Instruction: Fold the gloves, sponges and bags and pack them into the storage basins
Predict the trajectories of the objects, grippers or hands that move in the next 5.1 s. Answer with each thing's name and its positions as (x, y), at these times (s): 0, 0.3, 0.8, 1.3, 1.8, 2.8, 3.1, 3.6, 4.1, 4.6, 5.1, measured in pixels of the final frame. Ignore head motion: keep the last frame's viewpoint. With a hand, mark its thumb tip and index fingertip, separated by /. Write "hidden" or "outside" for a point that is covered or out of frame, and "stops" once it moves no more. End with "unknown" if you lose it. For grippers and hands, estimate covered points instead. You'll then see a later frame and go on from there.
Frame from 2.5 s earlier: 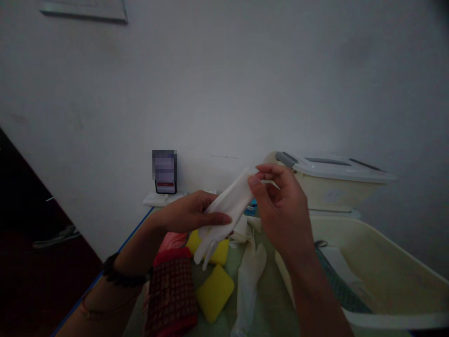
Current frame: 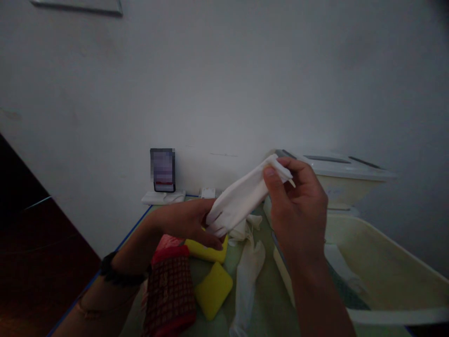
white fabric glove: (243, 196) (244, 196) (243, 198) (231, 219) (221, 230) (219, 216) (226, 216) (217, 218) (209, 228) (201, 230) (208, 233)
left hand: (225, 251)/(225, 234) (222, 247)/(226, 245) (219, 258)/(220, 248) (227, 205)/(227, 203) (222, 197)/(222, 193) (216, 189)/(214, 189) (215, 189)/(216, 189) (210, 197)/(211, 189) (203, 200)/(199, 200) (203, 204)/(198, 198) (206, 205)/(203, 190)
right hand: (268, 169)/(273, 165) (271, 168)/(275, 164) (266, 170)/(270, 166) (232, 194)/(234, 189) (230, 202)/(226, 197) (226, 190)/(217, 188) (228, 189)/(222, 181) (227, 195)/(224, 189) (219, 203)/(219, 199) (214, 206)/(214, 200) (218, 203)/(218, 202)

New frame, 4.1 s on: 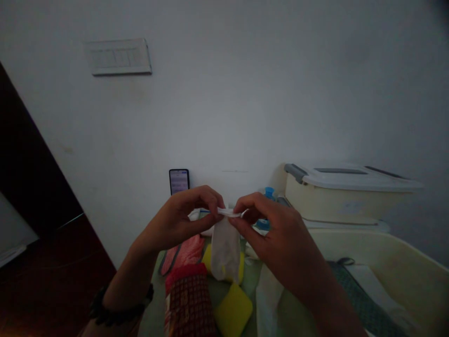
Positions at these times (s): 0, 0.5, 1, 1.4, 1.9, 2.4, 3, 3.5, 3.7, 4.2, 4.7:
white fabric glove: (226, 244) (219, 245) (225, 248) (216, 248) (222, 243) (225, 240) (229, 237) (227, 236) (224, 239) (232, 239) (219, 237)
left hand: (220, 217)/(216, 217) (219, 221)/(215, 215) (222, 222)/(219, 208) (218, 223)/(214, 214) (218, 221)/(215, 215) (221, 220)/(218, 211) (225, 216)/(223, 209) (225, 215)/(221, 211) (224, 217)/(220, 214) (228, 220)/(222, 209) (226, 215)/(224, 212)

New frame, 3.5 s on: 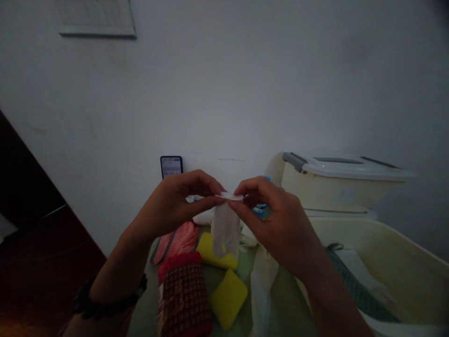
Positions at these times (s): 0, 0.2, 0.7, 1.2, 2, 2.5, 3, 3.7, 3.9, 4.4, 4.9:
white fabric glove: (225, 225) (221, 227) (230, 227) (217, 226) (223, 223) (210, 227) (218, 234) (238, 224) (235, 219) (243, 228) (243, 220)
left hand: (223, 202)/(219, 198) (222, 205)/(217, 201) (226, 208)/(219, 197) (224, 203)/(222, 200) (221, 208)/(216, 208) (220, 204)/(214, 203) (226, 206)/(222, 196) (235, 223)/(225, 219) (231, 214)/(224, 215) (234, 231)/(229, 222) (237, 220)/(233, 200)
right hand: (233, 204)/(235, 199) (234, 207)/(235, 202) (236, 204)/(236, 201) (234, 208)/(236, 197) (236, 205)/(233, 201) (233, 208)/(235, 205) (231, 204)/(234, 195) (249, 185)/(253, 178) (246, 186)/(256, 170) (244, 186)/(251, 186) (244, 184)/(248, 183)

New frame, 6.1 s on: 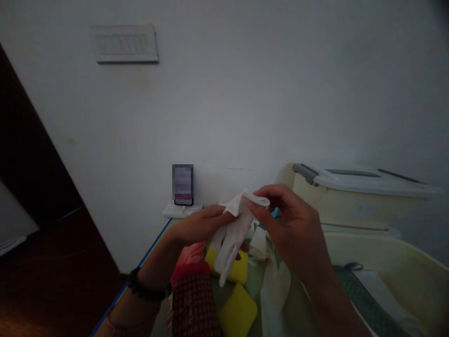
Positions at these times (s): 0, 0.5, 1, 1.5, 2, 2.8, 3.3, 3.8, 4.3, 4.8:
white fabric glove: (235, 225) (231, 205) (224, 199) (225, 198) (230, 213) (231, 215) (241, 215) (248, 218) (244, 210) (240, 217)
left hand: (243, 214)/(246, 235) (228, 193)/(247, 196) (219, 187)/(228, 176) (218, 185)/(235, 183) (240, 205)/(248, 207) (246, 219)/(254, 224) (252, 236)/(257, 237) (254, 250)/(251, 249) (247, 233)/(254, 234) (232, 205)/(241, 190)
right hand: (252, 203)/(255, 198) (247, 208)/(243, 202) (238, 214)/(230, 211) (234, 218)/(227, 211) (246, 203)/(244, 193) (244, 214)/(249, 212) (257, 195)/(259, 197) (260, 196)/(256, 189) (258, 194)/(250, 191) (252, 198)/(254, 194)

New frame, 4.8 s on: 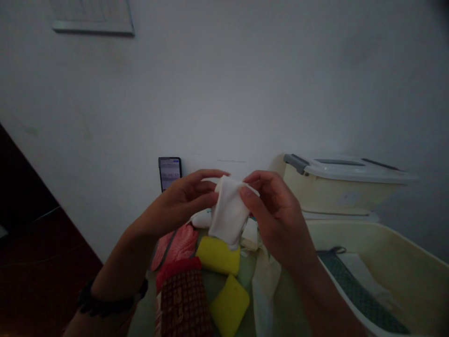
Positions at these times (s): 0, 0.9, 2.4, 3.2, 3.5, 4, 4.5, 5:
white fabric glove: (230, 211) (226, 222) (226, 224) (223, 224) (212, 225) (221, 231) (217, 231) (217, 219)
left hand: (221, 198)/(231, 182) (224, 197)/(222, 192) (229, 201)/(224, 198) (219, 203)/(220, 197) (220, 205)/(220, 199) (220, 204)/(224, 201) (221, 201)/(221, 201) (215, 189)/(208, 187)
right hand: (243, 189)/(245, 185) (232, 198)/(232, 204) (230, 206)/(218, 210) (238, 197)/(241, 197) (229, 206)/(231, 199) (231, 205)/(236, 199) (232, 200)/(231, 203) (237, 200)/(243, 200)

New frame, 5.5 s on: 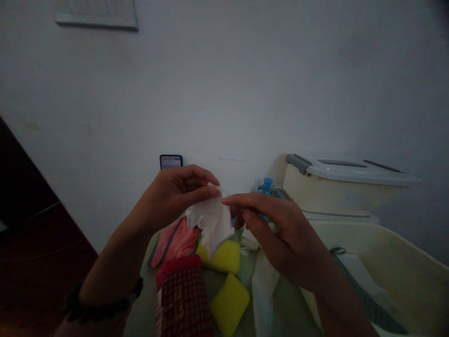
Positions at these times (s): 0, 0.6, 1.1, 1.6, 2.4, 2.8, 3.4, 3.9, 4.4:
white fabric glove: (211, 218) (221, 239) (220, 240) (224, 234) (209, 238) (236, 234) (240, 223) (240, 211) (242, 221)
left hand: (218, 192)/(215, 187) (221, 198)/(221, 196) (222, 203)/(221, 198) (222, 205)/(223, 199) (219, 202)/(221, 197) (228, 207)/(227, 191) (240, 217)/(229, 209) (240, 212)/(233, 215) (234, 215)/(238, 195)
right hand: (246, 215)/(217, 206) (232, 232)/(219, 229) (230, 215)/(235, 212) (229, 210)/(231, 205) (233, 210)/(236, 209) (235, 205)/(245, 197) (252, 187)/(257, 187) (267, 178)/(273, 181) (272, 176)/(284, 179)

